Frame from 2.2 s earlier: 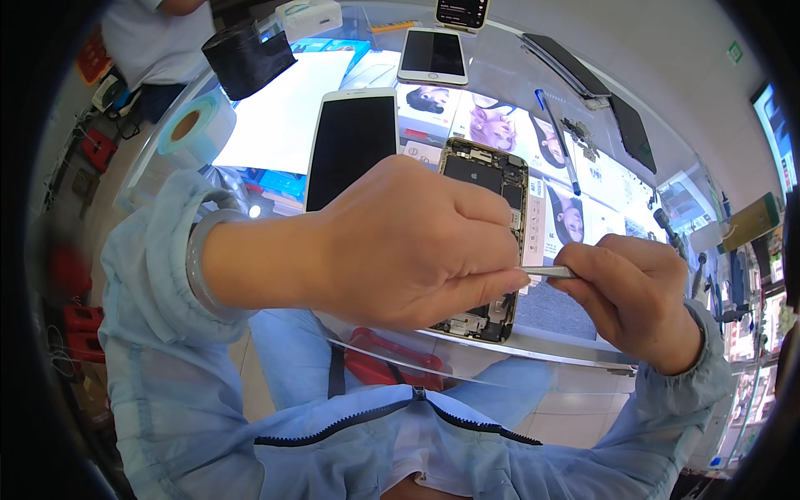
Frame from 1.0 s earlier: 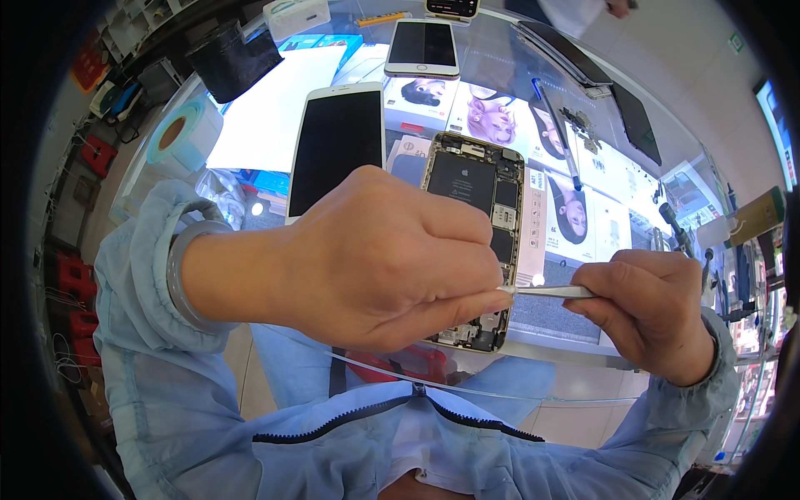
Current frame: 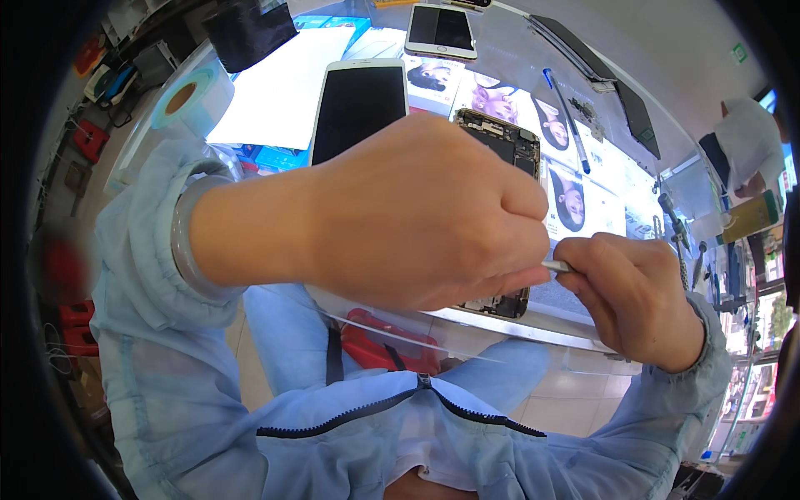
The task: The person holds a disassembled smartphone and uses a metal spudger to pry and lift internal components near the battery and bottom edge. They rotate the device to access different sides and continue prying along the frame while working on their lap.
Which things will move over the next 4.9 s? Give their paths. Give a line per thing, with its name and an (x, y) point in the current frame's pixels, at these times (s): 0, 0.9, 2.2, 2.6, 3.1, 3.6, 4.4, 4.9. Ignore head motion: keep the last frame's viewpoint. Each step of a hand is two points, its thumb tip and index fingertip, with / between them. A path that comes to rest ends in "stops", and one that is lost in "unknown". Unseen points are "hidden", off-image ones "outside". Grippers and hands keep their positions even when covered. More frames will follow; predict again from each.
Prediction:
metal tweezers: (562, 266) (575, 268) (578, 254) (569, 267) (573, 270) (577, 270) (593, 243) (594, 230)
white adhesive strip: hidden hidden hidden hidden hidden hidden (526, 227) (532, 204)
left hand: (503, 273)/(479, 254) (504, 270)/(485, 265) (509, 262)/(490, 238) (499, 271)/(485, 256) (509, 275)/(485, 272) (506, 274)/(482, 274) (498, 247)/(514, 216) (485, 204)/(488, 200)
right hand: (560, 284)/(566, 263) (578, 283)/(581, 269) (571, 271)/(577, 248) (571, 286)/(579, 269) (575, 290)/(586, 271) (580, 288)/(591, 272) (596, 263)/(606, 240) (598, 249)/(602, 231)

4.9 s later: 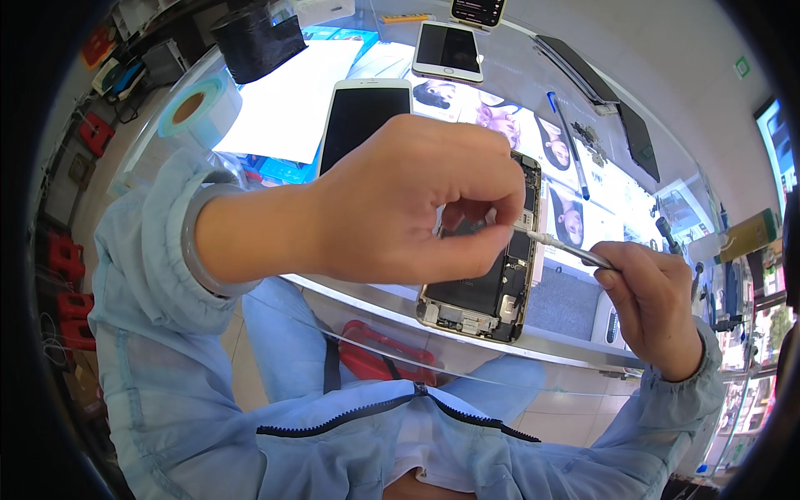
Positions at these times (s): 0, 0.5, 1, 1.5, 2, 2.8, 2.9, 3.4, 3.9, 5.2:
metal tweezers: (590, 257) (601, 236) (585, 254) (593, 250) (580, 255) (548, 286) (546, 288) (547, 294) (549, 305) (565, 308)
white adhesive strip: (531, 234) (548, 208) (531, 228) (549, 226) (499, 211) hidden hidden hidden hidden (521, 299)
left hand: (486, 234)/(489, 232) (494, 255)/(493, 250) (499, 212)/(479, 209) (478, 124)/(454, 150) (509, 187)/(500, 141) (475, 273)/(478, 269) (471, 273)/(474, 269) (475, 285)/(477, 280) (501, 309)/(493, 286) (497, 311)/(484, 296)
right hand: (593, 276)/(598, 260) (606, 257)/(607, 238) (589, 276)/(586, 258) (595, 268)/(593, 254) (583, 272)/(585, 254) (552, 308)/(557, 284) (551, 308)/(556, 286) (556, 315)/(555, 298) (556, 329)/(554, 306) (578, 312)/(587, 284)

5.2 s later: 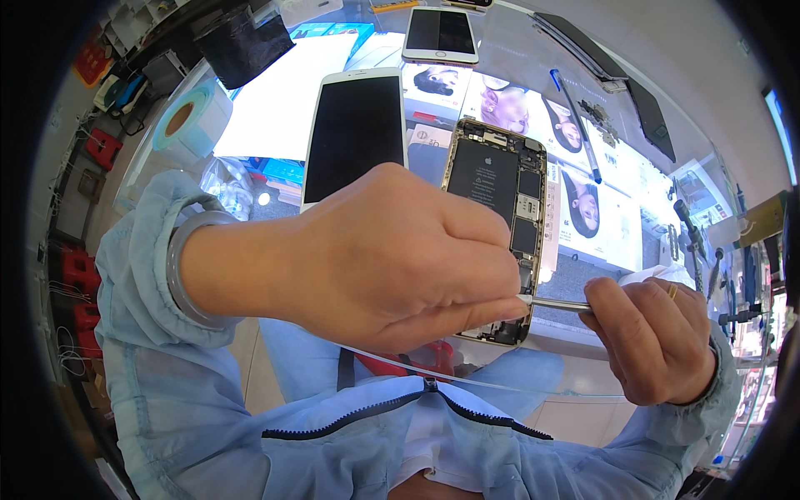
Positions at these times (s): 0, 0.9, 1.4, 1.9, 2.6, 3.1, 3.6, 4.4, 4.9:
metal tweezers: (575, 306) (581, 307) (587, 310) (591, 300) (568, 319) (583, 298) (597, 276) (587, 288) (580, 274)
white adhesive strip: (525, 299) (524, 299) (526, 300) (511, 294) hidden hidden hidden (511, 246) (514, 221)
left hand: (497, 314)/(482, 298) (490, 310)/(475, 294) (489, 310)/(473, 296) (498, 334)/(526, 245) (509, 329)/(490, 312) (456, 191)/(432, 210) (519, 241)/(552, 238) (534, 310)/(553, 286) (540, 262)/(567, 252)
right hand: (591, 310)/(599, 280) (595, 309)/(607, 283) (597, 323)/(604, 290) (598, 312)/(610, 281) (574, 333)/(582, 300) (631, 268)/(640, 254) (597, 294)/(611, 262) (583, 301)/(599, 272) (574, 308)/(577, 274)

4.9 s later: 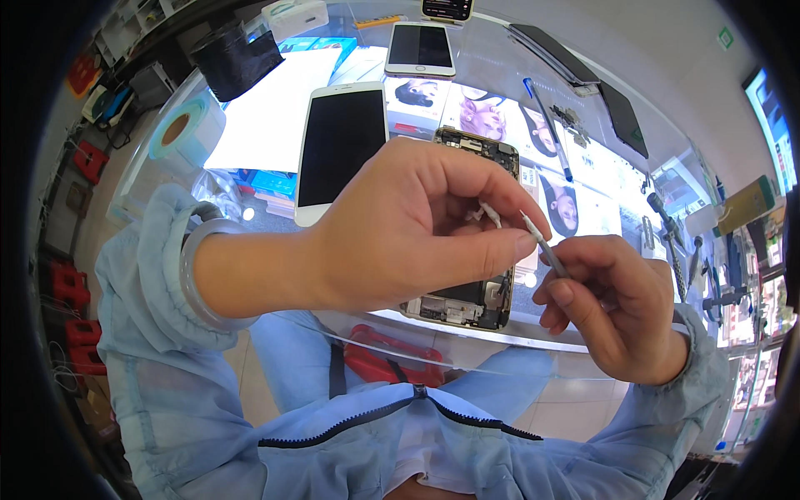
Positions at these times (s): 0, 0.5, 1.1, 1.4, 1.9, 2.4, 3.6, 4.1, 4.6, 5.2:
metal tweezers: (554, 261) (556, 259) (553, 263) (548, 260) (548, 256) (550, 254) (550, 250) (547, 253) (550, 250) (534, 253)
white adhesive strip: (488, 214) (478, 208) (464, 213) (459, 202) (457, 196) (466, 195) (463, 195) (458, 186) (454, 177) (473, 210)
left hand: (513, 248)/(538, 239) (513, 249)/(529, 233) (506, 248)/(503, 246) (501, 238)/(491, 241) (500, 230)/(496, 233) (502, 230)/(517, 221) (507, 230)/(513, 224) (501, 217)/(509, 217) (497, 209)/(506, 202) (496, 259)/(506, 239)
right hand: (550, 292)/(551, 261) (555, 287)/(561, 260) (548, 279)/(557, 259) (541, 279)/(552, 260) (551, 274)/(538, 259) (545, 281)/(551, 259) (544, 273)/(544, 256) (548, 270)/(534, 257) (563, 247)/(526, 249) (545, 278)/(526, 267)

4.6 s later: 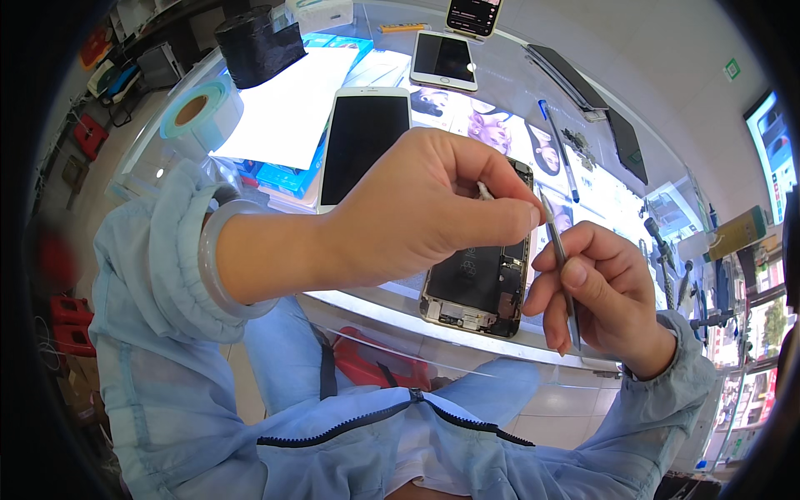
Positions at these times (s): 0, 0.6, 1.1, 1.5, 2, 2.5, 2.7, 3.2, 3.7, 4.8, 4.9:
metal tweezers: (562, 265) (546, 267) (525, 313) (531, 313) (525, 319) (535, 324) (537, 324) (580, 285) (547, 309) stops
white adhesive strip: (484, 191) (495, 223) hidden hidden hidden hidden hidden hidden hidden hidden hidden
left hand: (522, 224)/(528, 218) (513, 270)/(523, 253) (473, 304)/(460, 298) (467, 295)/(451, 291) (484, 322)/(494, 291) (487, 324)/(486, 298) (487, 325)/(481, 301) (479, 239)/(467, 230) (498, 320)/(512, 279) (490, 313)/(484, 291) (489, 311)/(484, 291)
right hand: (575, 263)/(540, 263) (555, 290)/(538, 279) (543, 333)/(535, 304) (544, 331)/(530, 316) (549, 328)/(527, 338) (548, 335)/(534, 332) (551, 339)/(543, 322) (582, 310)/(586, 287) (551, 324)/(552, 295) (562, 324)/(559, 299) (561, 322)/(559, 297)

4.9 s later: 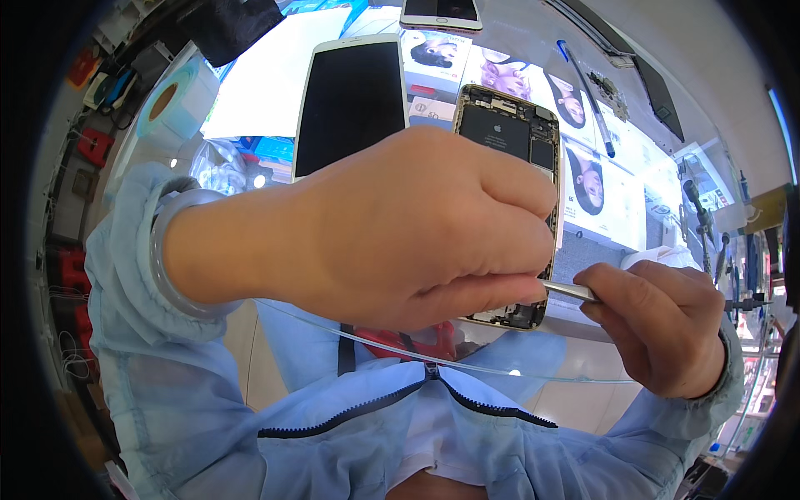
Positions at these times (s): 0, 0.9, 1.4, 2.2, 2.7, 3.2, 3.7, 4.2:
metal tweezers: (578, 291) (592, 277) (594, 266) (635, 190) (613, 214) (624, 240) stops
left hand: (508, 300)/(501, 276) (514, 283)/(494, 273) (509, 270)/(479, 262) (495, 120)/(484, 147) (480, 81)/(479, 114) (528, 136)/(556, 137) (624, 161)/(636, 151) (652, 71)/(636, 67)
right hand: (596, 309)/(595, 279) (596, 297)/(600, 261) (598, 285)/(600, 248) (640, 212)/(646, 205) (623, 241)/(640, 229) (654, 162)/(659, 151) (720, 130)/(715, 124) (744, 140)/(739, 130)

